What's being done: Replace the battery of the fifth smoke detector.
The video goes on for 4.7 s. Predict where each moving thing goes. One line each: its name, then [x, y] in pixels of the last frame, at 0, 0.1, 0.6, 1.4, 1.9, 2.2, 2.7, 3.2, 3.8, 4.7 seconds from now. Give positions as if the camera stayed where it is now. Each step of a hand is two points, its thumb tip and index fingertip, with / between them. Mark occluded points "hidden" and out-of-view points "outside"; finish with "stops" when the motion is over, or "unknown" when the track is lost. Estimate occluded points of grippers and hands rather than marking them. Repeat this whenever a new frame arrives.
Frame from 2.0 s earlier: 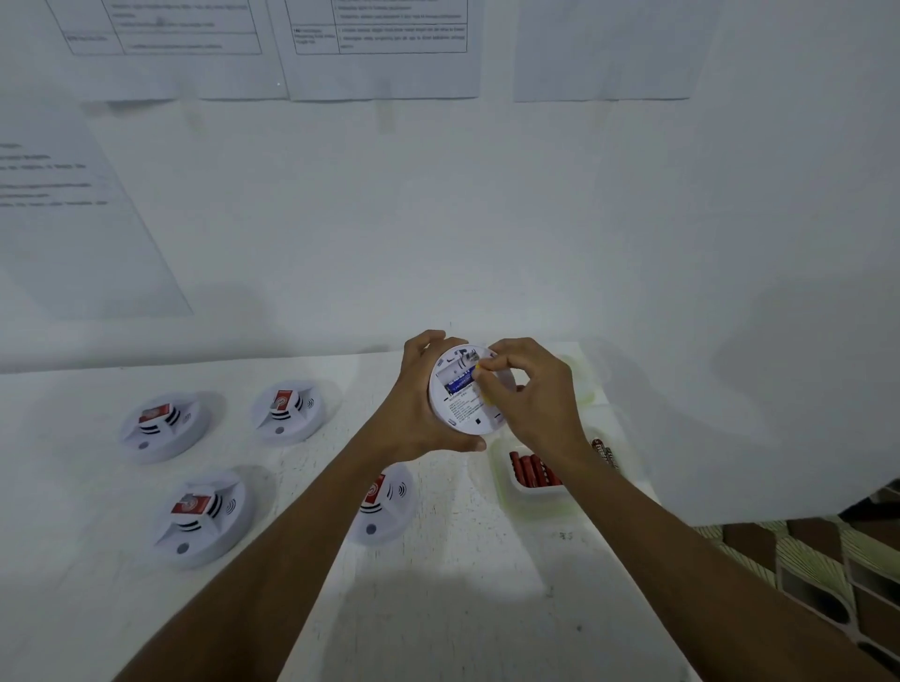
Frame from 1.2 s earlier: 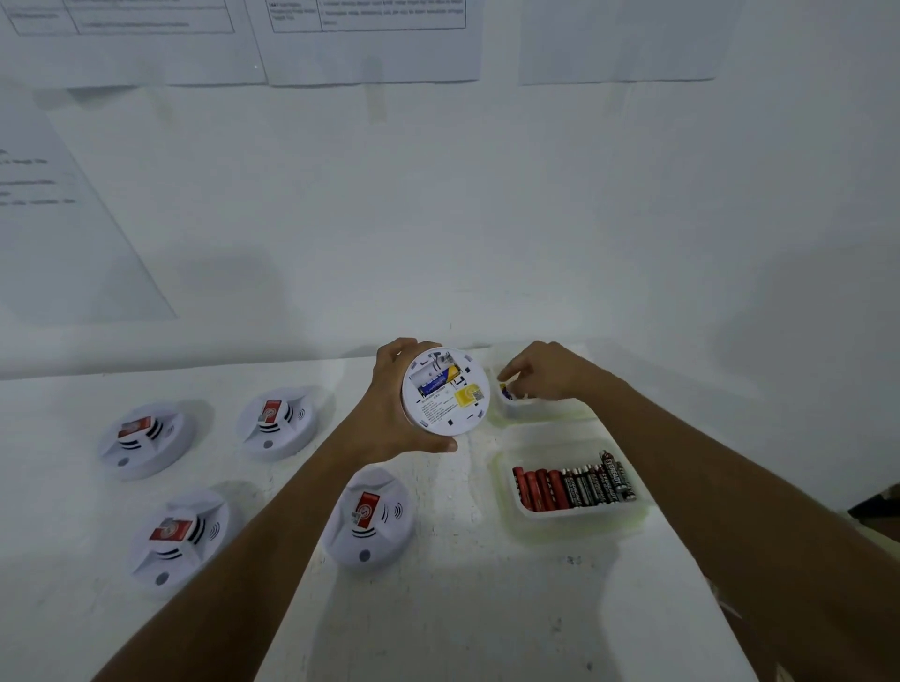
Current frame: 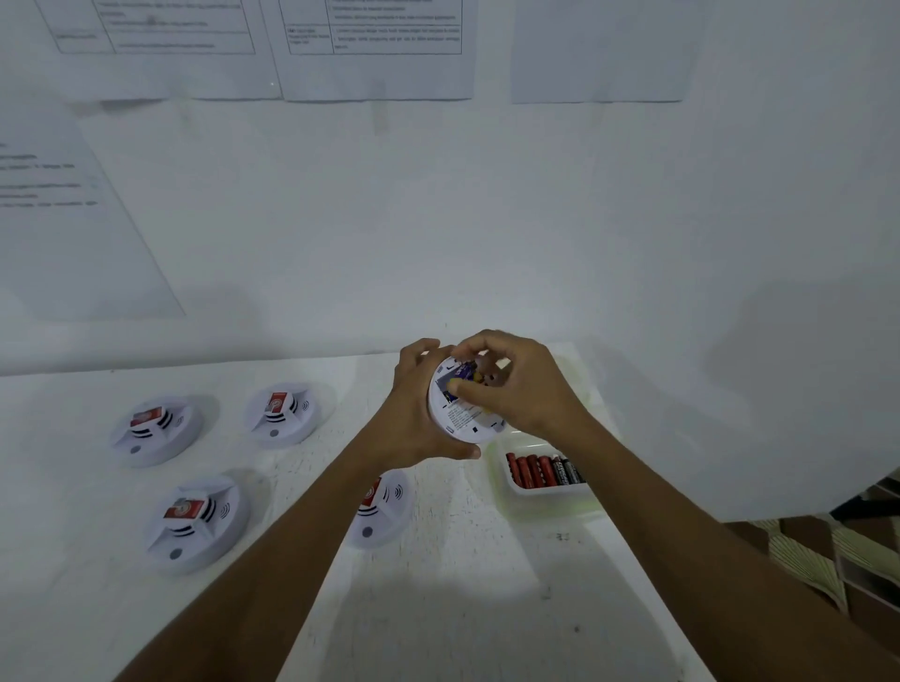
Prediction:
white smoke detector: [465, 401] [464, 399] [401, 407] [318, 393] [340, 397] [351, 398] [342, 398] [331, 397] [355, 396] [354, 395]
blue and yellow battery: [463, 380] [465, 381] [397, 396] [312, 382] [333, 386] hidden hidden hidden hidden hidden
blue and yellow battery: [463, 373] [457, 372] [399, 381] [309, 372] [329, 374] hidden hidden hidden hidden hidden
white round mounting plate: hidden hidden [444, 443] [388, 400] [395, 381] [353, 394] [341, 395] [330, 391] hidden hidden
left hand: [486, 452]/[468, 354] [485, 453]/[463, 355] [423, 449]/[398, 346] [322, 451]/[321, 356] [349, 450]/[336, 360] [365, 450]/[350, 352] [359, 446]/[344, 347] [352, 436]/[347, 360] [343, 386]/[333, 367] [333, 401]/[332, 361]
right hand: [453, 387]/[456, 361] [439, 389]/[452, 336] [392, 377]/[424, 329] [400, 412]/[391, 372] [426, 355]/[434, 325] [380, 380]/[373, 367] [328, 411]/[359, 375] [328, 394]/[352, 365] [373, 350]/[380, 335] [359, 420]/[375, 368]

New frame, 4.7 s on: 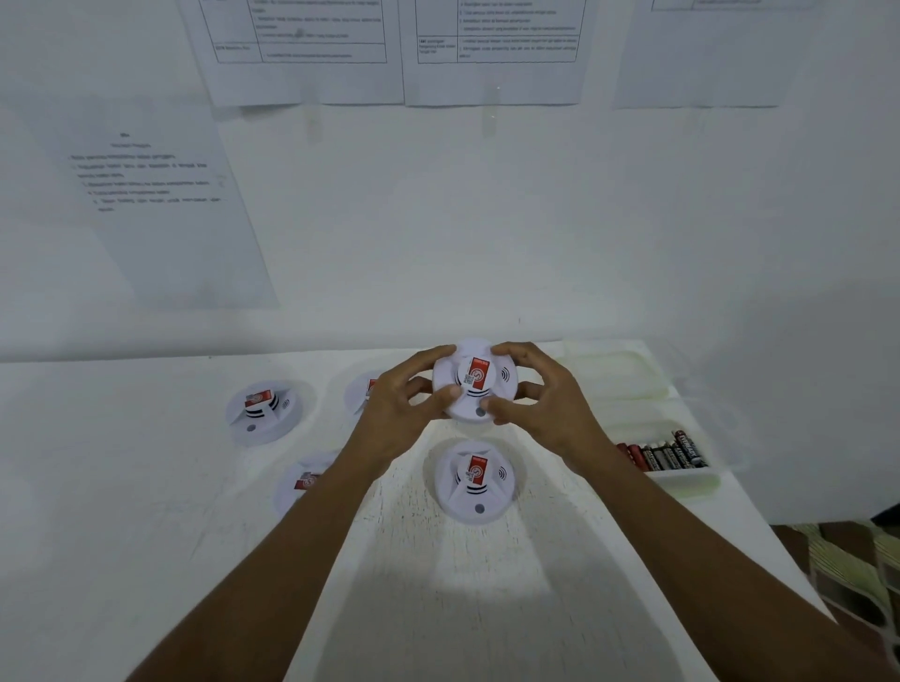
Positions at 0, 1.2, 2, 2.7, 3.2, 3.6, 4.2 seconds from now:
white smoke detector: [475, 380] [489, 385] [494, 381] [492, 378] stops
left hand: [459, 384]/[454, 348] [476, 393]/[469, 355] [477, 389]/[474, 351] [475, 385]/[472, 349] stops
right hand: [481, 403]/[493, 355] [493, 406]/[505, 357] [511, 385]/[507, 356] [507, 382]/[504, 353] stops

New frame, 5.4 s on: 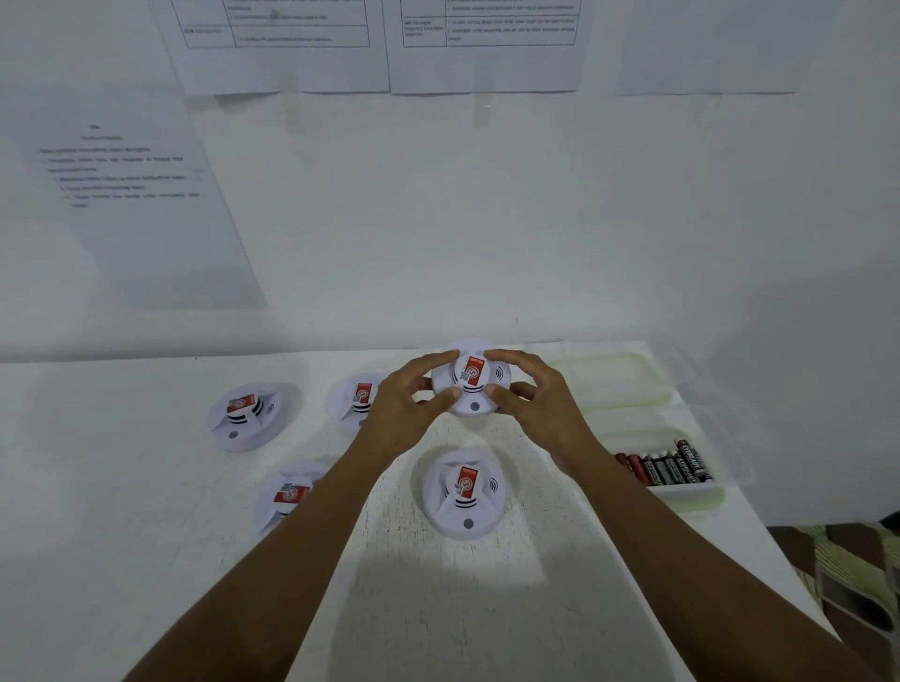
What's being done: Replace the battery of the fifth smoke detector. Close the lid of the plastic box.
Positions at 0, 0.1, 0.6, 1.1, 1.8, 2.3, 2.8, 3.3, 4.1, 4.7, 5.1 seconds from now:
white smoke detector: [471, 378] [471, 378] [470, 396] stops
clear plastic box of batteries: [658, 465] [658, 465] [658, 465] [658, 465] [658, 465] [658, 465] [673, 467] [641, 460] [661, 470] [673, 481] [673, 481]
clear lid with green rim: [658, 482] [658, 482] [658, 482] [658, 482] [658, 482] [658, 482] [658, 482] [650, 488] [878, 410] [684, 409] [673, 398]
left hand: [458, 387]/[454, 353] [458, 386]/[454, 352] [459, 402]/[458, 373] [459, 396]/[457, 374] [459, 402]/[451, 376] [559, 427]/[548, 379] [665, 497]/[631, 398] [620, 496]/[576, 399] [636, 499]/[606, 400] [582, 422]/[580, 368] [570, 399]/[566, 356]
right hand: [485, 385]/[485, 353] [485, 384]/[485, 353] [481, 402]/[481, 373] [480, 398]/[480, 377] [484, 403]/[486, 379] [628, 386]/[619, 363] [744, 425]/[731, 413] [703, 472]/[695, 451] outside [765, 395]/[772, 368] [761, 396]/[762, 397]

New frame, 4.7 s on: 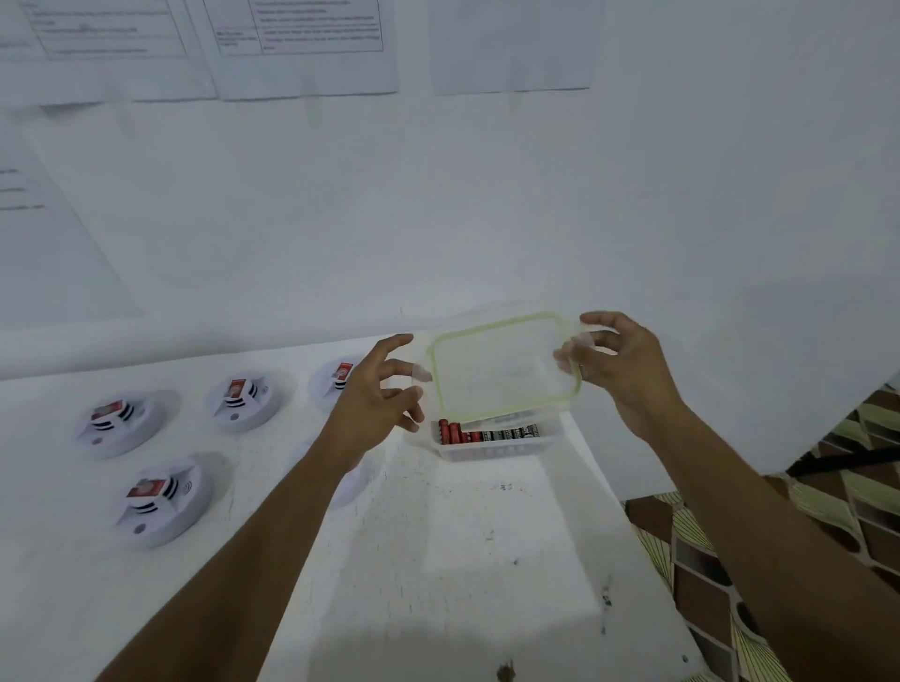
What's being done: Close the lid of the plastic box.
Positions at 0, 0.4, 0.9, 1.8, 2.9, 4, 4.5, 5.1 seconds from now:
clear lid with green rim: [502, 367] [493, 358] [494, 401] [491, 410] [498, 414] stops
empty clear plastic box: [479, 352] [479, 352] [479, 352] [479, 352] [479, 352] [476, 342] [446, 348] [468, 341]
clear lid with green rim: [479, 359] [479, 359] [479, 359] [479, 359] [479, 359] [479, 359] [503, 360] [577, 269]
left hand: [418, 388]/[414, 340] [403, 368]/[399, 330] [438, 413]/[427, 371] [436, 419]/[423, 387] [499, 461]/[469, 370] [468, 364]/[444, 310] [439, 364]/[412, 307] [464, 357]/[428, 302]
right hand: [568, 347]/[579, 325] [567, 349]/[568, 350] [560, 399]/[556, 381] [557, 400]/[552, 386] [522, 393]/[518, 366] [538, 324]/[527, 316] [554, 359]/[541, 343] [625, 263]/[627, 237]

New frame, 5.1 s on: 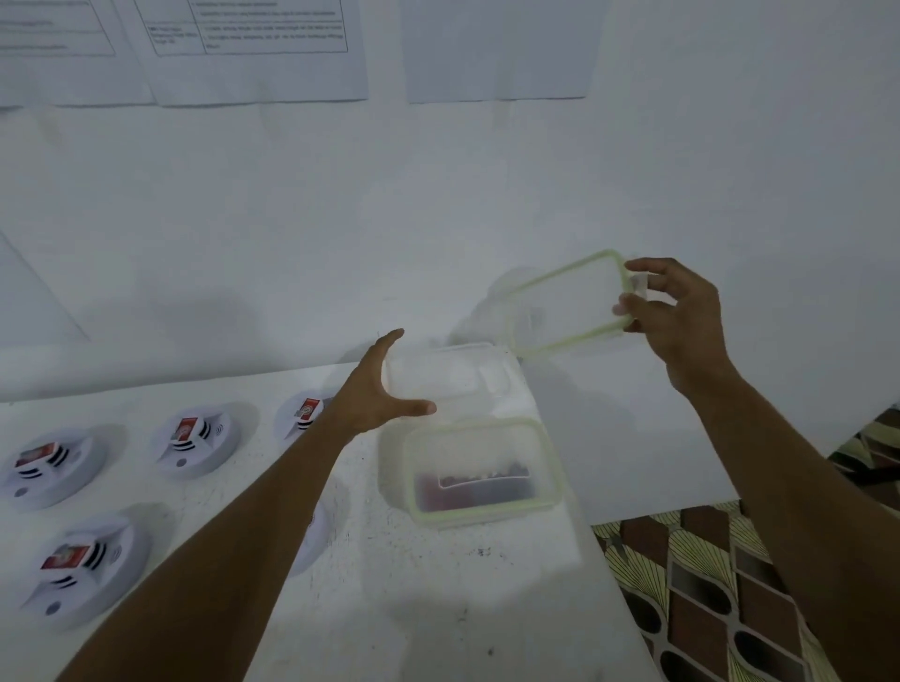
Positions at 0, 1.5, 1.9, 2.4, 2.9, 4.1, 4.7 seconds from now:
empty clear plastic box: [447, 377] [447, 386] [447, 386] [447, 386] [448, 388] [466, 380] [462, 377]
clear lid with green rim: [568, 304] [448, 372] [445, 374] [445, 374] [447, 374] [465, 365] [462, 365]
left hand: [439, 401]/[404, 332] [405, 393]/[389, 346] [400, 397]/[379, 361] [407, 390]/[393, 358] [432, 407]/[397, 352] [441, 358]/[432, 330] [427, 414]/[420, 386]
right hand: [623, 298]/[626, 269] [504, 368]/[505, 332] [496, 373]/[501, 341] [492, 371]/[498, 344] [473, 404]/[479, 345] [479, 346]/[478, 335] [511, 388]/[505, 376]

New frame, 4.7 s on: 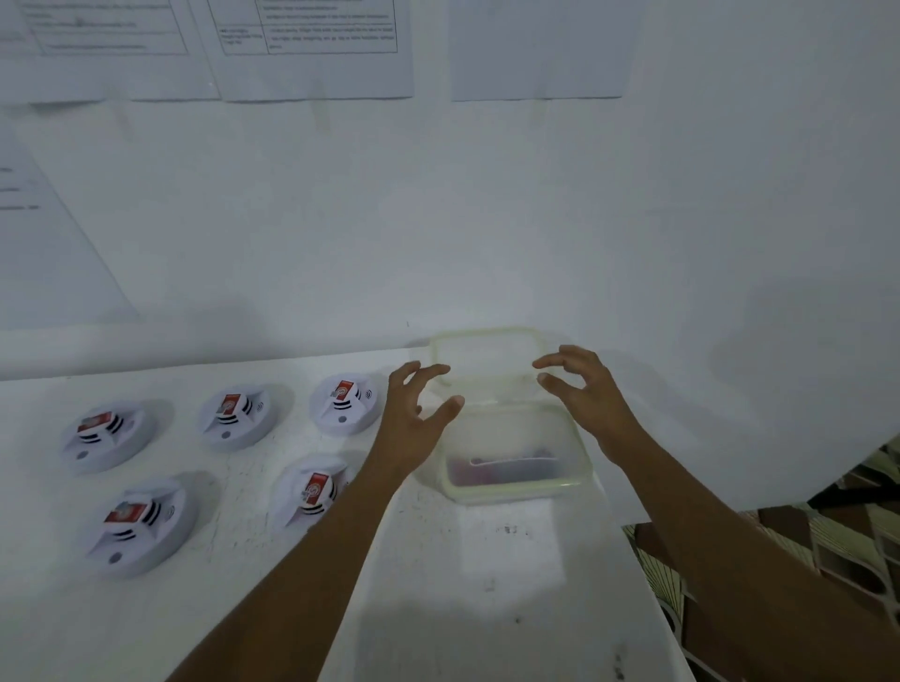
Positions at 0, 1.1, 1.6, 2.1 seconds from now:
white smoke detector: [311, 495] [311, 495] [311, 495] [280, 503]
left hand: [458, 396]/[452, 370] [465, 458]/[462, 422] [264, 502]/[262, 448] [116, 573]/[122, 491]
right hand: [539, 375]/[533, 364] [545, 444]/[544, 422] [352, 480]/[350, 442] [218, 549]/[268, 477]

